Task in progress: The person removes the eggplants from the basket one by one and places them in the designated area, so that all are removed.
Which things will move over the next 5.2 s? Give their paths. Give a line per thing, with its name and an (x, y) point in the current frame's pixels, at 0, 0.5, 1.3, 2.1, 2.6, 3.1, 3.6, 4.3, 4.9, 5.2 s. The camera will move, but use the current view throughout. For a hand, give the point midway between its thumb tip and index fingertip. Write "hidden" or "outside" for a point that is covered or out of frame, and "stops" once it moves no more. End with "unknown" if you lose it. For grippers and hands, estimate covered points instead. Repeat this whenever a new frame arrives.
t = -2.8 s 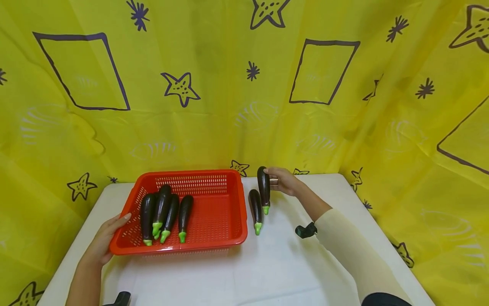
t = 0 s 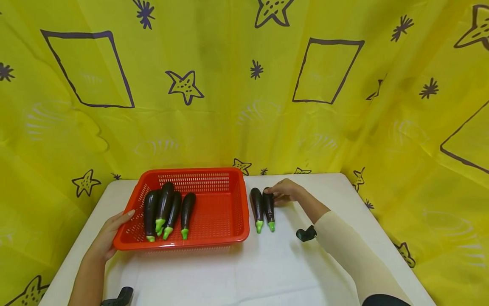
right hand: (271, 193) (272, 193) (272, 188) (269, 167) (249, 166) (232, 167) (220, 174) (210, 181) (204, 186) (200, 187)

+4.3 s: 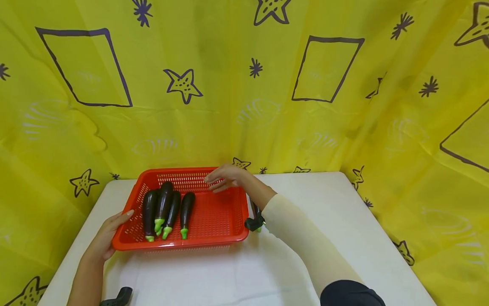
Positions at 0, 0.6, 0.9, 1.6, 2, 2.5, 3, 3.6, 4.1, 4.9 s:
right hand: (209, 180) (203, 185) (199, 187) (195, 192) (193, 194) (192, 198) (190, 200) (191, 198) (188, 197) (191, 200)

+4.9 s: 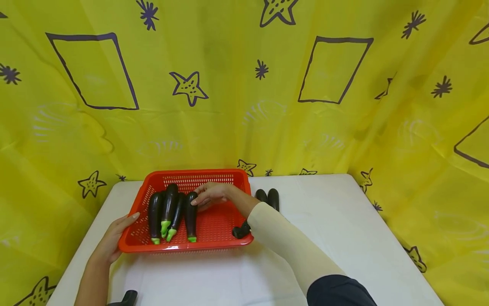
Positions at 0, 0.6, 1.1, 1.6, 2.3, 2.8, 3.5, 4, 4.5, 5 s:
dark purple toy eggplant with green stem: (191, 215) (196, 205) (205, 196) (219, 192) (233, 191) (249, 187) (268, 191) (279, 195) (285, 200) (289, 204)
right hand: (196, 203) (199, 190) (209, 181) (223, 176) (238, 175) (257, 174) (274, 178) (285, 182) (290, 187) (294, 190)

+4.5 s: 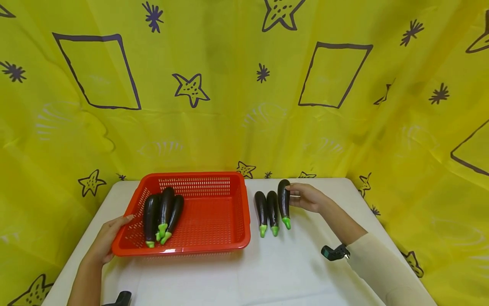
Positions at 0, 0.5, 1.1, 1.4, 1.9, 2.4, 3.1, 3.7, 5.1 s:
dark purple toy eggplant with green stem: (283, 202) (288, 206) (285, 210) (283, 210) (283, 211) (283, 212) (284, 212) (283, 213) (282, 216)
right hand: (289, 189) (293, 193) (290, 198) (289, 199) (290, 199) (290, 201) (291, 201) (290, 201) (293, 190)

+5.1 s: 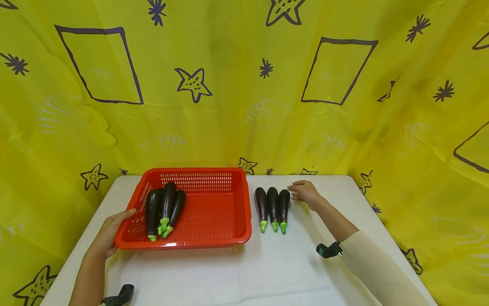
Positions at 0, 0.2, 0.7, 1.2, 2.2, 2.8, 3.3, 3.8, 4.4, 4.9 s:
right hand: (294, 187) (295, 180) (281, 175) (258, 178) (223, 176) (209, 177) (204, 178) (197, 180) (187, 184) (183, 185)

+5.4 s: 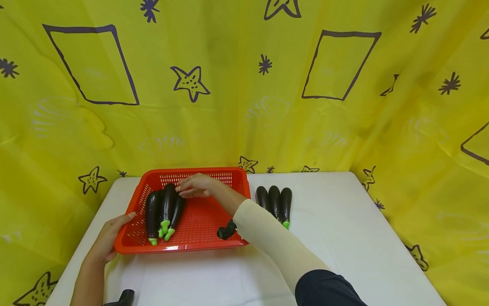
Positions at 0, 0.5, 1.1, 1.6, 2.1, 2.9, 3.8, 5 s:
dark purple toy eggplant with green stem: (168, 206) (168, 207) (169, 213) (169, 215) (170, 217) (170, 216) (170, 215) (190, 201)
right hand: (180, 187) (178, 191) (176, 191) (175, 196) (174, 199) (175, 198) (172, 200) (193, 185)

